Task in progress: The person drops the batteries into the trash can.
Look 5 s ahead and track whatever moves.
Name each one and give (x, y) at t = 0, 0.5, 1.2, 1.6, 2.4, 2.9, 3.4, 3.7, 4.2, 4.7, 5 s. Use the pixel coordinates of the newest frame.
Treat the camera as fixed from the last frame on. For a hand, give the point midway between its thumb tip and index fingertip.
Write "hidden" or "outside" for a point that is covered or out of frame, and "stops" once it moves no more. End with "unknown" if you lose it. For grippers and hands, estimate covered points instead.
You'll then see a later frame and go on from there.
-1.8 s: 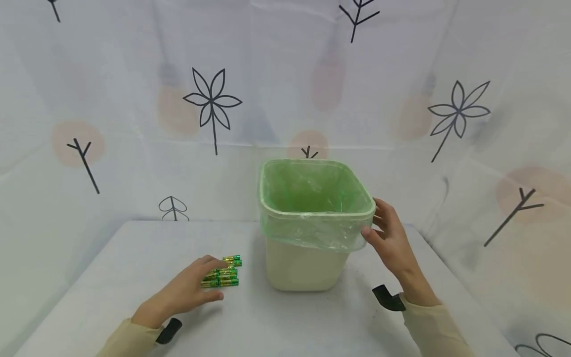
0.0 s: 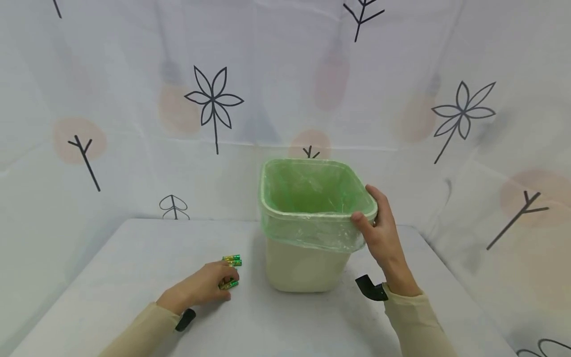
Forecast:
green and gold battery: (229, 285) (233, 286) (233, 287) (233, 287) (229, 255) (253, 188) (303, 180) (311, 190) (311, 198) hidden hidden
left hand: (242, 291) (244, 292) (244, 292) (245, 292) (240, 260) (262, 194) (313, 183) (322, 194) (325, 201) (325, 190) (304, 185)

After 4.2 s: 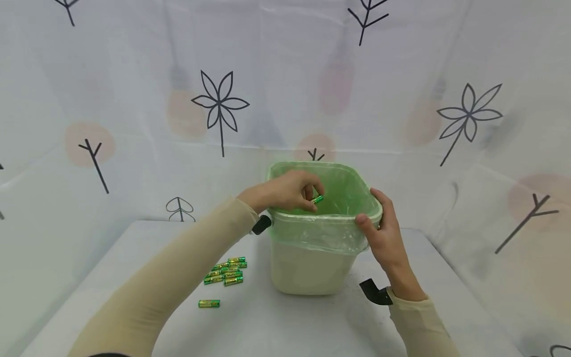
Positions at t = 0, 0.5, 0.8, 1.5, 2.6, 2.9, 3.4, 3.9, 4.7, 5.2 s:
green and gold battery: (209, 303) (209, 303) (209, 303) (209, 303) (209, 303) (209, 303) (212, 304) (213, 305) (217, 278) (230, 222)
left hand: (330, 203) (330, 193) (310, 187) (242, 236) (223, 301) (223, 304) (224, 308) (223, 310) (226, 283) (240, 228)

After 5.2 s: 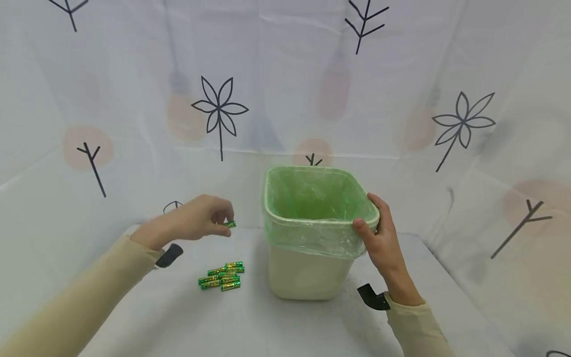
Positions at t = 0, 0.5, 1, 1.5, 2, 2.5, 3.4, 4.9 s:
green and gold battery: (228, 225) (270, 181) (308, 193) (314, 206) hidden hidden hidden hidden
left hand: (238, 232) (278, 188) (316, 198) (322, 212) (323, 210) (321, 203) (237, 238) (244, 291)

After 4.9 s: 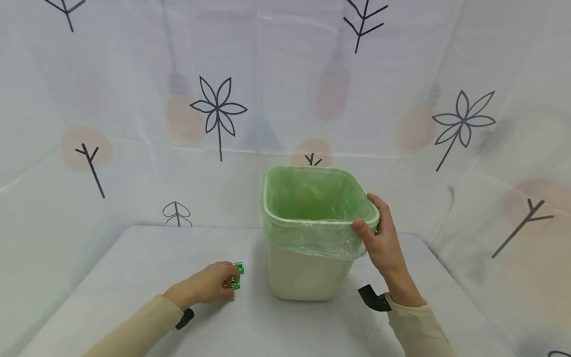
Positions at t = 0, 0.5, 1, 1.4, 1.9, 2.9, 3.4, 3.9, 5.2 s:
green and gold battery: (232, 286) (234, 293) (237, 297) (237, 297) (236, 287) (269, 180) (304, 188) (310, 197) hidden
left hand: (243, 291) (245, 298) (248, 302) (248, 302) (246, 291) (279, 186) (315, 192) (320, 201) (292, 190)

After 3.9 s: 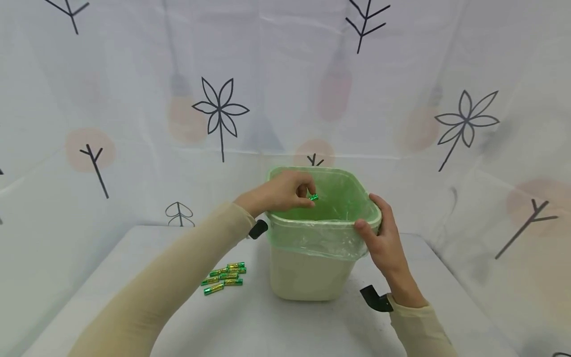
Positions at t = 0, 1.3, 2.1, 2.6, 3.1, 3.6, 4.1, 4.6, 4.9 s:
green and gold battery: (214, 290) (214, 290) (214, 290) (214, 290) (217, 288) (218, 293) (220, 297) (222, 289) (221, 263)
left hand: (322, 201) (294, 191) (244, 243) (232, 277) (230, 291) (230, 299) (230, 303) (232, 294) (230, 269)

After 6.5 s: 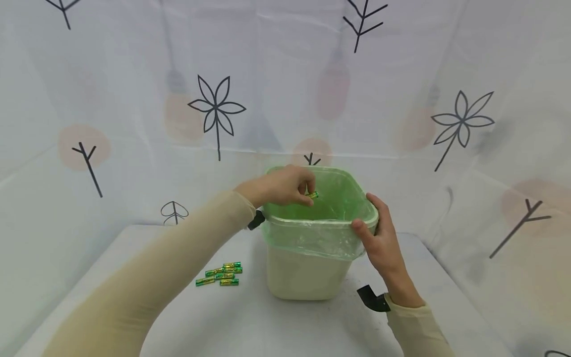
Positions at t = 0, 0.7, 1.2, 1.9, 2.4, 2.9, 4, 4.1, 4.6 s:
left hand: (319, 201) (321, 210) (322, 207) (276, 193) (251, 223) (248, 260) (243, 288) (243, 289) (247, 295)

